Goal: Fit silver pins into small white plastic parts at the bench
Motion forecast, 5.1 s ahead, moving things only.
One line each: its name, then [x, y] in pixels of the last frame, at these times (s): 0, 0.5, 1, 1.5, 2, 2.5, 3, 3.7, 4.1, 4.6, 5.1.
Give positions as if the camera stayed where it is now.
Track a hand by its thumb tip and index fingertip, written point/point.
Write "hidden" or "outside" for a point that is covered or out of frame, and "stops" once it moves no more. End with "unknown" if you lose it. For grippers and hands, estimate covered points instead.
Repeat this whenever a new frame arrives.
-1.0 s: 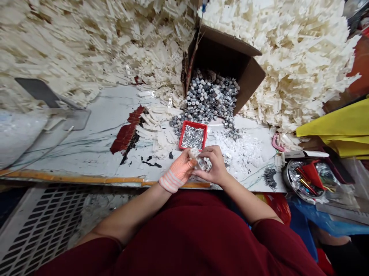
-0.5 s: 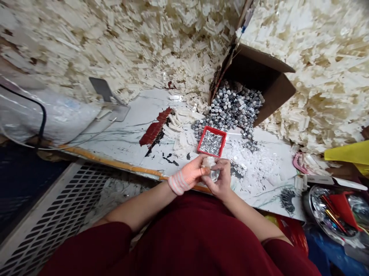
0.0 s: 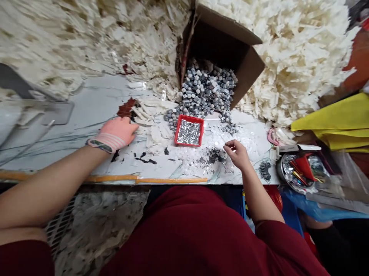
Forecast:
white plastic housing: hidden [148, 159] [197, 172] [195, 173] [195, 174] [195, 174] [194, 171] stops
left hand: [136, 135]/[136, 134] [153, 151]/[145, 154] [201, 166]/[197, 165] [199, 168]/[193, 167] [198, 167]/[193, 167] [199, 168]/[194, 166] [197, 165]/[193, 164] [199, 166]/[193, 164] [199, 166]/[193, 165] stops
right hand: [225, 147]/[226, 147] [212, 154]/[208, 152] [201, 162]/[201, 163] [199, 163]/[199, 165] [201, 161]/[200, 163] [200, 161]/[199, 163] [211, 149]/[208, 149] [200, 160]/[201, 163] [199, 162]/[200, 164] [204, 145]/[203, 147] [199, 158]/[200, 160]

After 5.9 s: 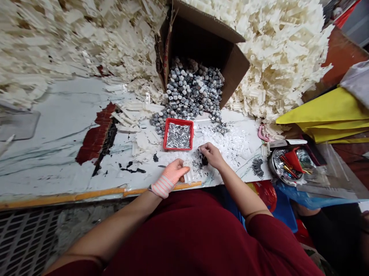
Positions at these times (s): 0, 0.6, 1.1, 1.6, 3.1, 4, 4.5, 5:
white plastic housing: [187, 174] [191, 176] [188, 175] [190, 175] [187, 175] [186, 163] [188, 169] [187, 170]
left hand: [191, 168]/[186, 167] [193, 169]/[189, 169] [192, 169]/[187, 168] [194, 168]/[190, 166] [190, 170]/[193, 165] [190, 158]/[185, 156] [190, 170]/[191, 166] [190, 167]/[191, 164]
right hand: [199, 150]/[199, 152] [192, 165]/[192, 166] [221, 142]/[222, 144] [219, 144]/[218, 142] [187, 165]/[189, 158] [192, 157]/[193, 155] [224, 146]/[223, 144] [265, 150]/[268, 146]

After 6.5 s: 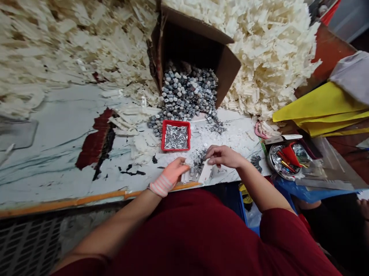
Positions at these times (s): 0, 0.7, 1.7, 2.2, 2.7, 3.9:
white plastic housing: [186, 173] [186, 172] [180, 168] [183, 166] [182, 162] hidden
flat white plastic cover: [206, 171] [190, 167] [180, 165] [183, 163] [182, 160] hidden
left hand: [191, 166]/[190, 163] [192, 170]/[190, 166] [180, 156]/[183, 155] [188, 167]/[186, 160] [183, 162]/[180, 153] [116, 168]/[120, 166]
right hand: [208, 163]/[207, 159] [189, 166]/[192, 162] [182, 175]/[180, 156] [185, 161]/[190, 165] [180, 172]/[191, 168] [196, 156]/[198, 157]

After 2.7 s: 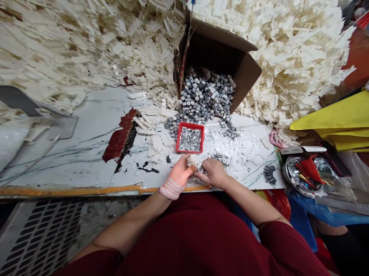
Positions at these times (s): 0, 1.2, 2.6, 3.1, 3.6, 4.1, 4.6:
left hand: [197, 164]/[194, 155] [136, 164]/[139, 162] [179, 168]/[177, 165] [180, 169]/[178, 168] [181, 171]/[177, 172] stops
right hand: [192, 175]/[202, 171] [209, 160]/[211, 161] [211, 149]/[207, 148] [225, 159]/[220, 154] [213, 174]/[205, 166] [216, 172]/[209, 166] [209, 159]/[205, 158]

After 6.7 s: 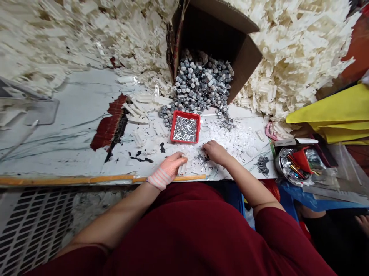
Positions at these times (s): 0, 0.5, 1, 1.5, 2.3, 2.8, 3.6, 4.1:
right hand: [206, 150]/[203, 150] [192, 153]/[192, 154] [206, 151]/[204, 150] [194, 156]/[195, 158] [196, 153]/[198, 154] [192, 159]/[193, 161] [197, 154]/[197, 155] [196, 156]/[196, 157]

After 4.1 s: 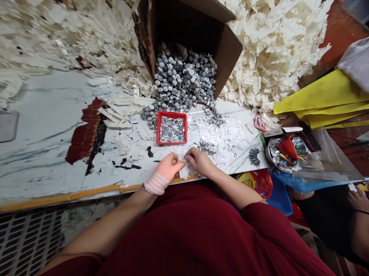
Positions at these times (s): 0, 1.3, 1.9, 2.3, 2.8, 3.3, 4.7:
white plastic housing: [183, 169] [185, 157] [185, 166] [181, 162] [175, 150] [184, 160] [179, 164]
left hand: [186, 162]/[180, 161] [188, 152]/[187, 151] [187, 162]/[185, 157] [184, 158]/[181, 155] [182, 146]/[175, 144] [188, 154]/[186, 151] [185, 166]/[182, 156]
right hand: [186, 156]/[186, 158] [191, 144]/[191, 146] [193, 137]/[194, 134] [209, 105]/[207, 104] [184, 150]/[180, 151] [251, 131]/[251, 126] [183, 158]/[186, 152]

